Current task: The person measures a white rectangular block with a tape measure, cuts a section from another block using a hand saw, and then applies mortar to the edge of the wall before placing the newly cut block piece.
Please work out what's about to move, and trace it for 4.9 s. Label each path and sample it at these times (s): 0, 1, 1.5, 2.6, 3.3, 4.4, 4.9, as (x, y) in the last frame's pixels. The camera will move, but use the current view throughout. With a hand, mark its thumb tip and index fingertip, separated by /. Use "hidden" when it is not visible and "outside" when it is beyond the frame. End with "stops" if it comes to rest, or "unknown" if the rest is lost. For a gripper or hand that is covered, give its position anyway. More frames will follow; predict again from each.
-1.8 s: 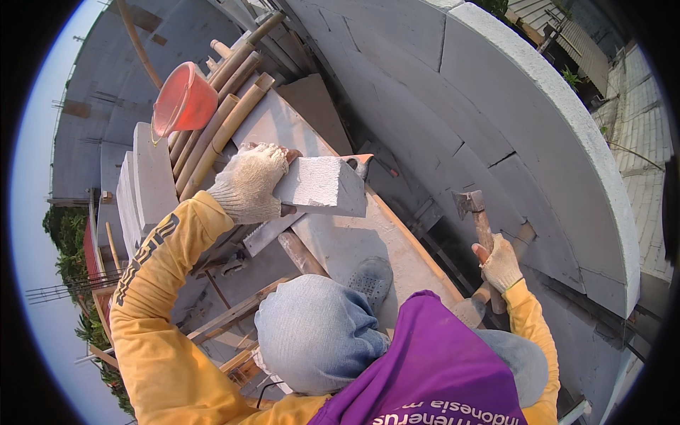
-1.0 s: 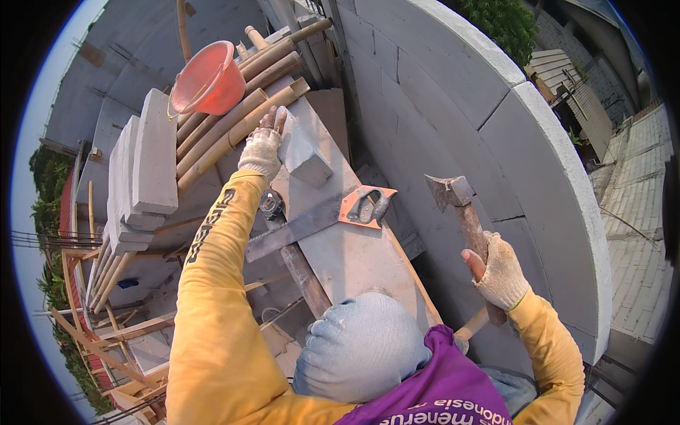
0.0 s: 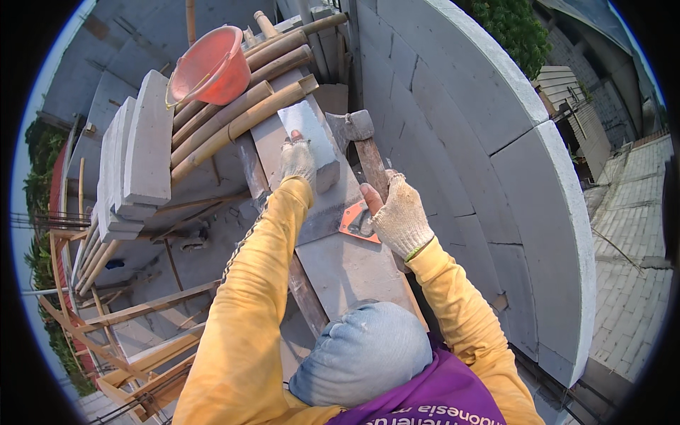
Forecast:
wooden-handled hatchet: (369, 161) (353, 163) (343, 154) (332, 113) (382, 44) (440, 121) (449, 122)
left hand: (292, 130)/(303, 138) (292, 130)/(300, 138) (287, 133)/(298, 142) (284, 136)/(297, 148) stops
right hand: (367, 186)/(382, 178) (347, 187)/(364, 177) (342, 180)/(360, 172) (335, 141)/(352, 139) (329, 83)/(353, 86) (374, 156)/(385, 157) (380, 156)/(388, 159)

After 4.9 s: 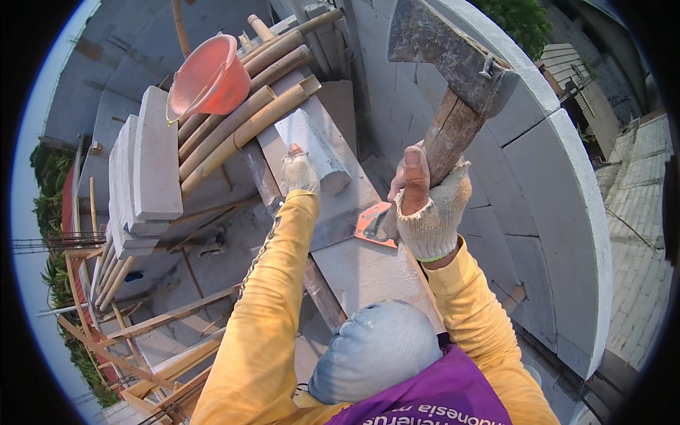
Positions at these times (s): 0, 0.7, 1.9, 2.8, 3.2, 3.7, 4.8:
small white concrete block piece: (316, 150) (316, 135) hidden (314, 152) (310, 151) (315, 145) (321, 147)
wooden-handled hatchet: (457, 119) (358, 155) (420, 175) (406, 91) (321, 121) (335, 126) (366, 141)
left hand: (289, 144)/(302, 155) (299, 129)/(311, 143) (347, 94)/(347, 104) (287, 133)/(292, 151) (295, 130)/(303, 147) stops
right hand: (388, 160)/(397, 162) (359, 186)/(377, 175) (407, 228)/(424, 210) (381, 151)/(408, 134) (337, 164)/(353, 148) (345, 167)/(361, 151) (362, 171)/(380, 164)

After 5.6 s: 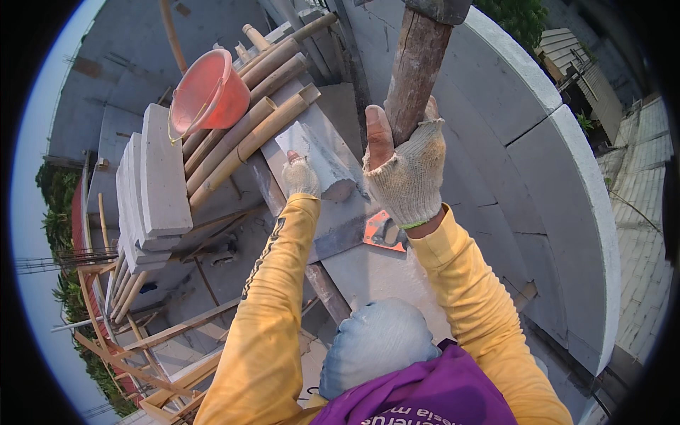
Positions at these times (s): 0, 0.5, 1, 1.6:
wooden-handled hatchet: (421, 58) (470, 86) (444, 122) (445, 111)
right hand: (354, 133)/(379, 120) (397, 157)/(413, 150) (391, 191)/(406, 184) (381, 176)/(404, 164)

